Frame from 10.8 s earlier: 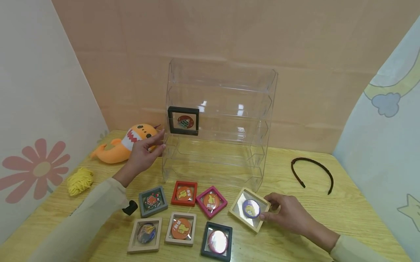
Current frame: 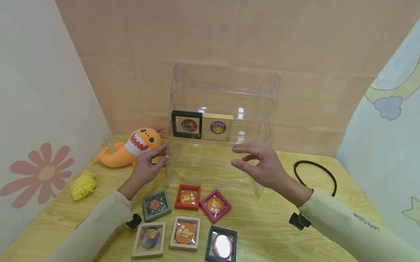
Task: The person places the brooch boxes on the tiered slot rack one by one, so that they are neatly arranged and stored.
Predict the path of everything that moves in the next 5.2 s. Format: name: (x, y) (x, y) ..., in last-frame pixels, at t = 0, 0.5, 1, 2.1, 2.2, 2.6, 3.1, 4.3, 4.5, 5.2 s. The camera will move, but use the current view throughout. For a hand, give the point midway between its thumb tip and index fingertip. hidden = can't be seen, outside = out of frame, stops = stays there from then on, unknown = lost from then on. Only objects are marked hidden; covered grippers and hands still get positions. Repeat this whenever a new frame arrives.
black brooch box with red star badge: (222, 245) (222, 245) (222, 245) (222, 245) (222, 245) (222, 245) (222, 246) (223, 245) (224, 244) (235, 239)
right hand: (237, 158) (236, 188) (234, 212) (233, 245) (233, 246) (233, 248) (233, 248) (235, 242) (236, 238) (245, 229)

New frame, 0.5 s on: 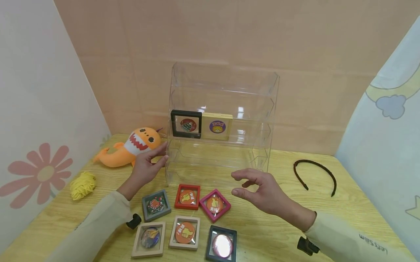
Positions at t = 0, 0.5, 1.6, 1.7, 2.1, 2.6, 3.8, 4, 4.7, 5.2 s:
black brooch box with red star badge: (221, 245) (221, 245) (222, 245) (222, 245) (221, 245) (222, 246) (223, 244) (224, 243) (235, 238) (246, 219)
right hand: (236, 188) (234, 212) (233, 244) (233, 245) (233, 247) (233, 248) (235, 242) (236, 238) (245, 228) (257, 211)

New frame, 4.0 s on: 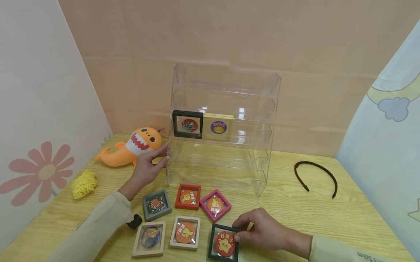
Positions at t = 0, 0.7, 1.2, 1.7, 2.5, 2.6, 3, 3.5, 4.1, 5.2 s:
black brooch box with red star badge: (224, 243) (236, 238) (246, 219) (251, 193) (244, 161) (242, 159) (236, 148) (225, 146) (217, 152) (203, 153)
right hand: (237, 238) (245, 228) (258, 211) (265, 187) (259, 157) (258, 154) (250, 143) (237, 143) (227, 148) (213, 150)

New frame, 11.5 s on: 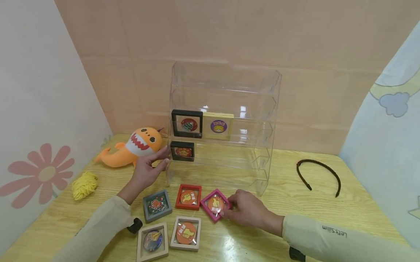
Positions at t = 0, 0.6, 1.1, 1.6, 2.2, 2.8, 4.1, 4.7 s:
pink brooch box with orange badge: (216, 205) (214, 207) (214, 207) (217, 207) (221, 203) (224, 201) (221, 155) (216, 147)
right hand: (228, 216) (227, 210) (224, 218) (225, 213) (231, 202) (233, 196) (232, 150) (226, 143)

